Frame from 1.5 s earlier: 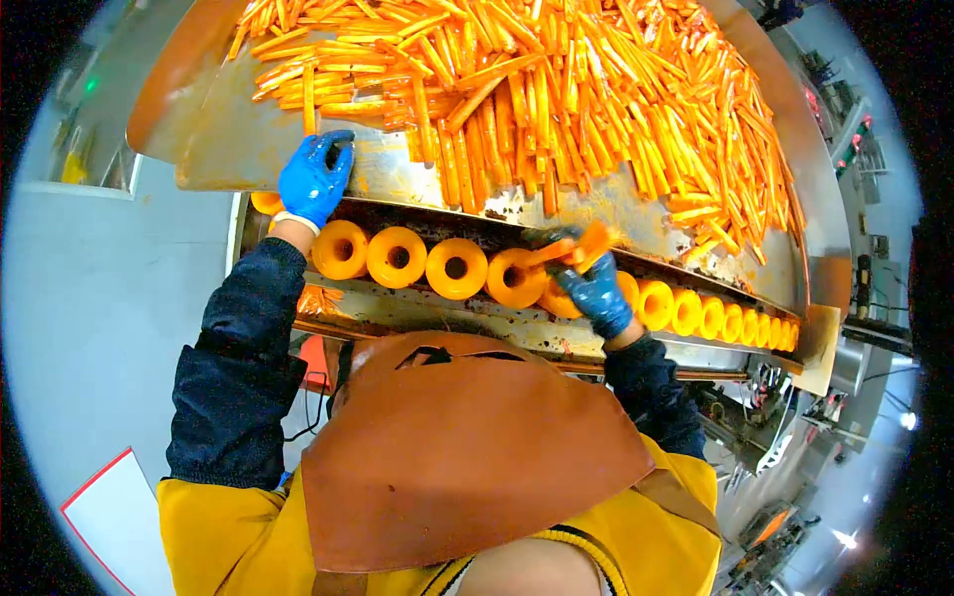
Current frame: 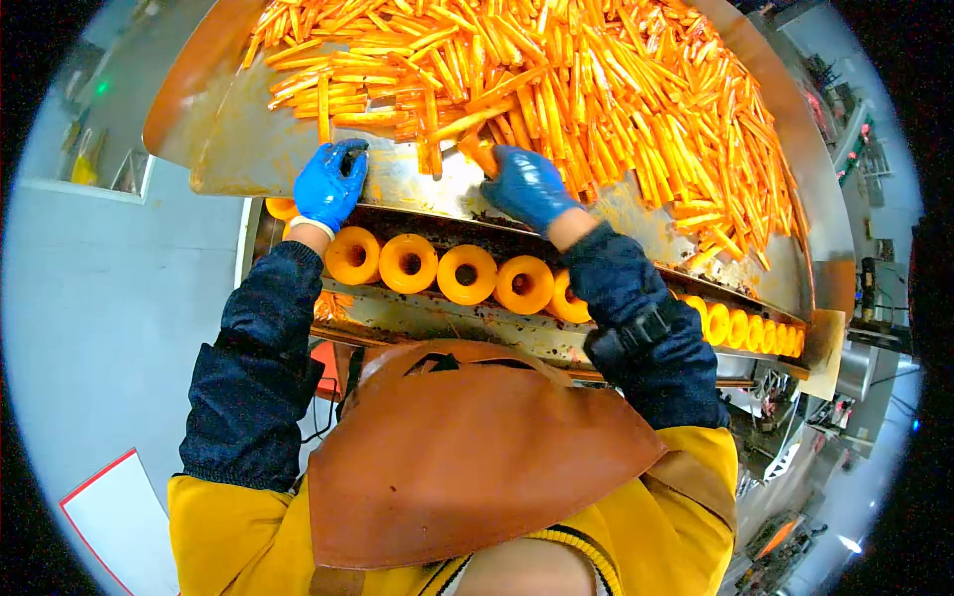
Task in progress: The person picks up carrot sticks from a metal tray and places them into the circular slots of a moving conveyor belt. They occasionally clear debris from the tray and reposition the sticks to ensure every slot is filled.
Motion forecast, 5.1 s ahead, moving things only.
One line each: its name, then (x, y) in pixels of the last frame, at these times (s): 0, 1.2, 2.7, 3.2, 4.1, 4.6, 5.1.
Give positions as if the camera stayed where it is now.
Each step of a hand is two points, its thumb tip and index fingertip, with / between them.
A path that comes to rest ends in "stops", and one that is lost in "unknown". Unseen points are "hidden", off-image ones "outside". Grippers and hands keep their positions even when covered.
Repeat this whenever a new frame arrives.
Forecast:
bunch of carrot sticks: (480, 155) (426, 272) hidden hidden hidden hidden hidden
left hand: (364, 155)/(361, 146) (362, 157)/(360, 146) (365, 157)/(362, 145) (365, 156)/(364, 144) (664, 328)/(680, 303) (698, 333)/(701, 298) (700, 332)/(701, 295)
right hand: (499, 176)/(497, 167) (423, 280)/(422, 242) (491, 235)/(488, 215) (730, 104)/(723, 92) (713, 148)/(707, 143) (685, 123)/(680, 124) (633, 122)/(634, 121)

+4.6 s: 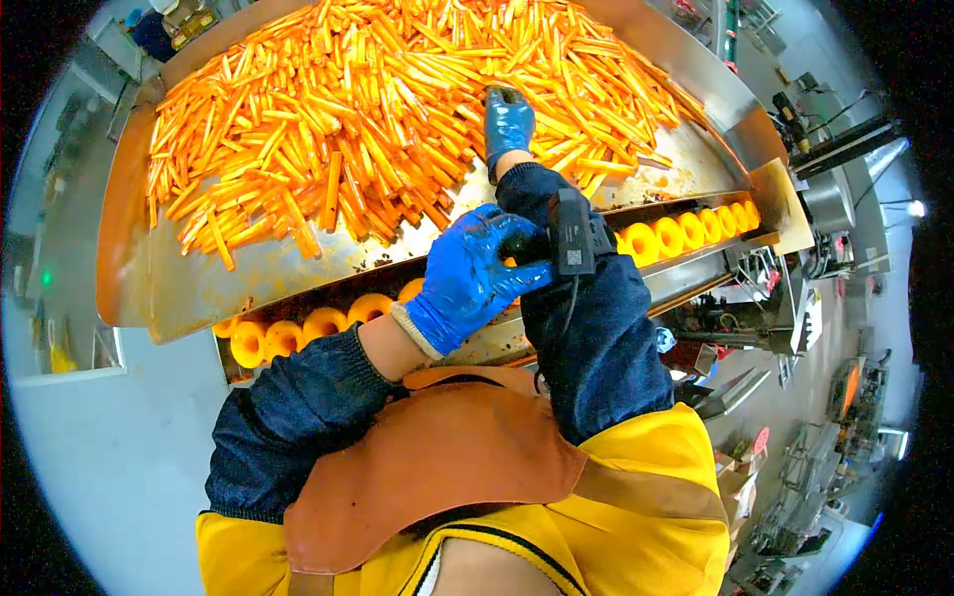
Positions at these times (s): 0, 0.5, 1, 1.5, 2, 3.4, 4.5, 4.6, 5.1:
bunch of carrot sticks: hidden hidden hidden hidden hidden (503, 102) (669, 241) (672, 243) (655, 243)
bunch of carrot sticks: hidden hidden hidden hidden hidden (347, 202) (557, 236) (592, 242) (632, 267)
left hand: (548, 270)/(534, 238) (550, 268)/(533, 236) (506, 215)/(511, 206) (316, 203)/(327, 159) (324, 182)/(331, 168) (320, 188)/(319, 175) (544, 223)/(541, 210) (591, 233)/(588, 220) (646, 255)/(635, 256)
right hand: (491, 90)/(492, 93) (441, 120)/(447, 118) (467, 96)/(467, 103) (514, 142)/(529, 112) (510, 128)/(515, 115) (519, 127)/(522, 126) (678, 268)/(671, 259) (684, 270)/(677, 259) (666, 268)/(655, 258)

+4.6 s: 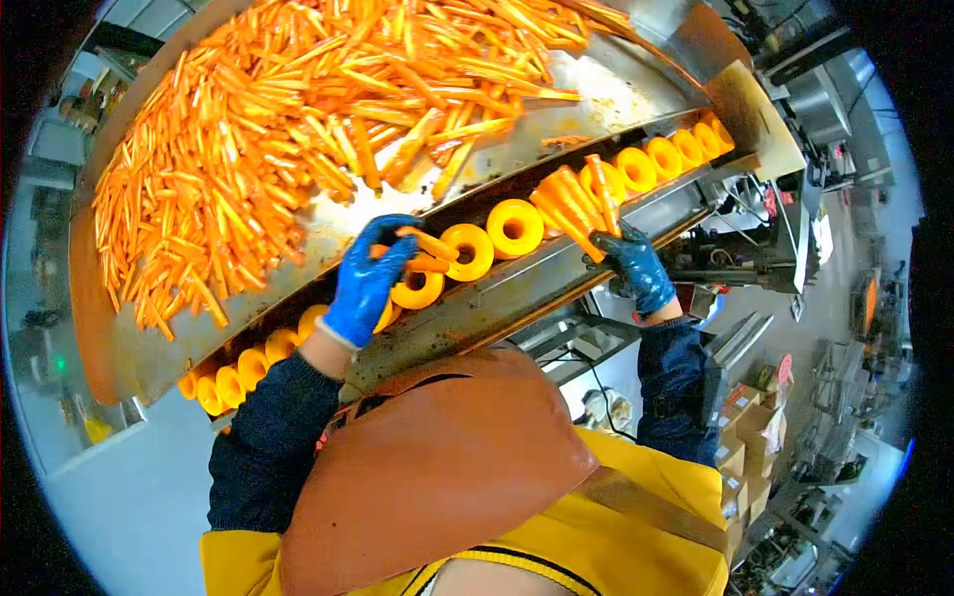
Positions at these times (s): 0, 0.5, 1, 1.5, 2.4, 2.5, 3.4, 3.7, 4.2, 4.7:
bunch of carrot sticks: (578, 206) (547, 215) (648, 165) (609, 172) hidden hidden hidden hidden hidden hidden
bunch of carrot sticks: (422, 252) (518, 253) (490, 219) (451, 220) (458, 244) (486, 235) hidden hidden hidden hidden
bunch of carrot sticks: hidden hidden hidden hidden (468, 132) (449, 138) (587, 142) (565, 193) (614, 181) hidden
bunch of carrot sticks: hidden hidden hidden hidden hidden hidden (373, 149) (365, 222) (389, 270) (415, 259)
left hand: (414, 243)/(414, 224) (534, 234)/(528, 235) (483, 205)/(484, 208) (458, 217)/(457, 206) (476, 241)/(476, 226) (485, 240)/(482, 222) (388, 170)/(380, 159) (382, 243)/(377, 223) (397, 297)/(387, 266) (409, 280)/(395, 254)
right hand: (599, 241)/(593, 224) (564, 247)/(555, 231) (665, 185)/(667, 171) (640, 188)/(629, 167) (518, 133)/(514, 124) (476, 127)/(467, 120) (570, 153)/(567, 141) (549, 196)/(544, 184) (586, 180)/(590, 171) (510, 225)/(516, 199)

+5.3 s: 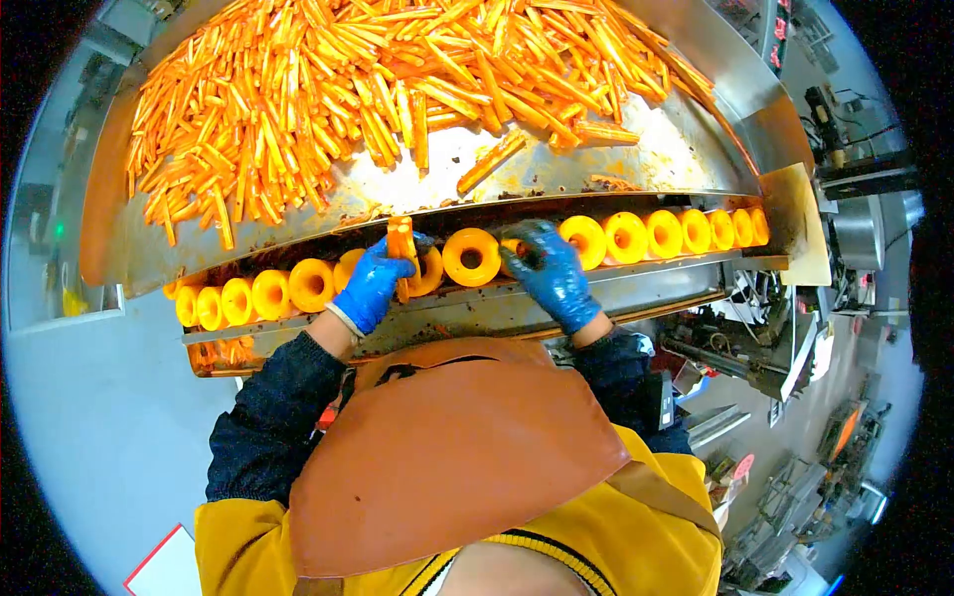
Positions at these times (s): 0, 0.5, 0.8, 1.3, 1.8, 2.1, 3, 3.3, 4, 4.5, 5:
bunch of carrot sticks: (401, 247) (412, 238) (436, 241) (436, 250) hidden hidden hidden hidden hidden hidden hidden
carrot stick: (514, 249) (540, 232) hidden hidden hidden hidden hidden hidden hidden hidden hidden
bunch of carrot sticks: hidden hidden hidden (587, 122) (542, 117) (581, 145) (443, 254) (373, 264) (457, 263) hidden hidden
bunch of carrot sticks: hidden hidden hidden hidden hidden (379, 121) (306, 262) (325, 292) (324, 287) hidden hidden
left hand: (416, 267)/(423, 245) (438, 250)/(447, 233) (454, 256)/(463, 232) (454, 264)/(465, 240) (418, 130)/(404, 90) (373, 139)/(371, 115) (312, 290)/(312, 259) (337, 317)/(343, 293) (326, 282)/(331, 251) (199, 246)/(197, 228) (201, 241)/(195, 226)
right hand: (507, 252)/(514, 225) (520, 245)/(529, 231) (522, 177)/(515, 156) (601, 127)/(603, 115) (530, 126)/(542, 112) (564, 149)/(561, 144) (429, 244)/(431, 218) (360, 292)/(361, 283) (426, 252)/(434, 239) (339, 184)/(355, 169) (377, 176)/(374, 182)

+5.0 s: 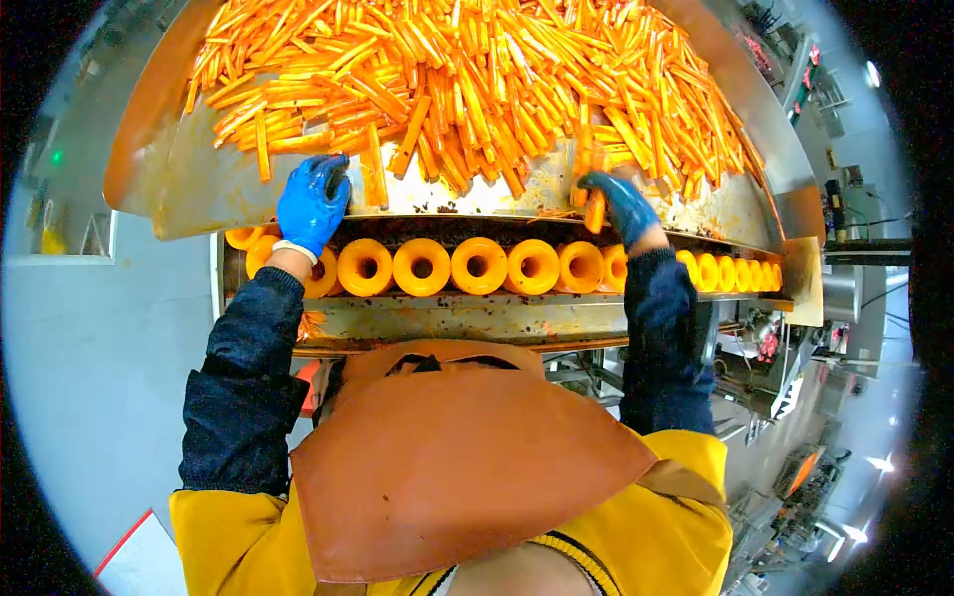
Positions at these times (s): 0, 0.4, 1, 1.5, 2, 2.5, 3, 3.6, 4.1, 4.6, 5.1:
bunch of carrot sticks: (589, 182) (572, 270) (513, 228) hidden hidden hidden hidden hidden hidden hidden hidden
bunch of carrot sticks: hidden hidden hidden hidden hidden (600, 146) (600, 152) (629, 234) (599, 264) hidden hidden
bunch of carrot sticks: hidden hidden hidden hidden hidden (398, 87) (403, 108) (401, 168) (395, 190) (400, 232) (462, 298)
left hand: (345, 181)/(342, 160) (343, 180)/(341, 161) (342, 182)/(339, 163) (342, 178)/(340, 158) (460, 119)/(422, 77) (386, 106)/(383, 69) (427, 133)/(424, 113) (408, 196)/(409, 175) (409, 228)/(410, 210) (416, 263)/(426, 253) (455, 321)/(457, 315)
right hand: (593, 183)/(578, 185) (555, 264)/(560, 251) (497, 217)/(491, 210) (506, 133)/(515, 120) (509, 154)/(524, 113) (593, 127)/(601, 112) (581, 141)/(603, 131) (610, 230)/(632, 221) (580, 258)/(582, 240) (541, 258)/(558, 243) (536, 246)/(526, 244)

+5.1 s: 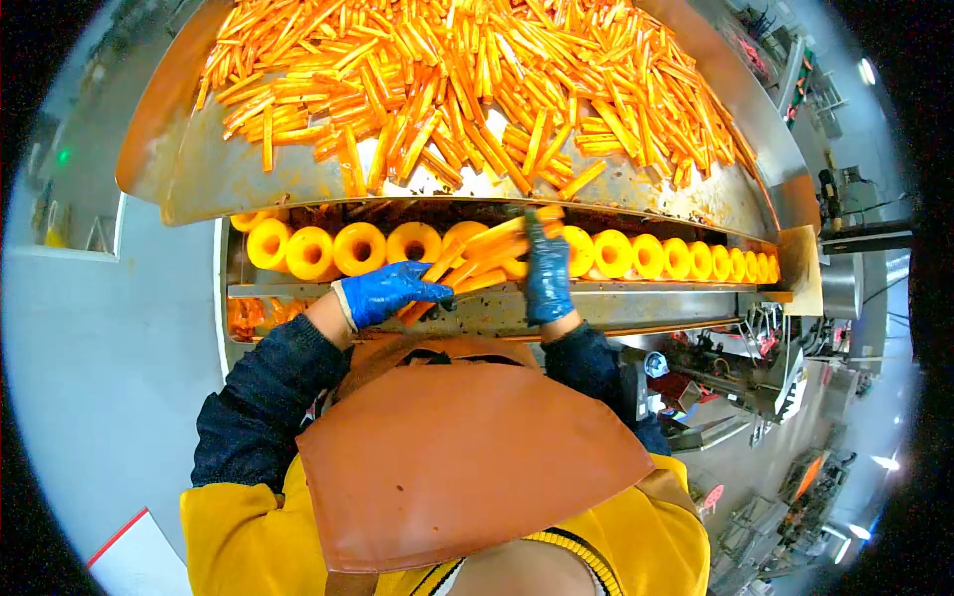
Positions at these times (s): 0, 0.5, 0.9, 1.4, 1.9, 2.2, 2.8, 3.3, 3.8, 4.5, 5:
bunch of carrot sticks: (455, 271) (401, 220) (415, 206) (384, 219) hidden hidden hidden hidden hidden hidden hidden
bunch of carrot sticks: hidden hidden hidden (570, 164) (551, 160) (544, 178) (387, 219) (431, 208) (449, 242) hidden hidden
left hand: (448, 291)/(451, 290) (414, 230)/(419, 216) (436, 229)/(439, 217) (403, 222)/(406, 213) (319, 179)/(322, 159) (298, 165)/(295, 150) stops
right hand: (527, 223)/(517, 223) (497, 236)/(510, 209) (490, 225)/(490, 211) (582, 173)/(581, 160) (534, 155)/(543, 151) (539, 158)/(536, 156) (371, 228)/(368, 216) (401, 223)/(400, 212) (427, 248)/(422, 235) (509, 166)/(525, 150) (508, 159)/(513, 140)

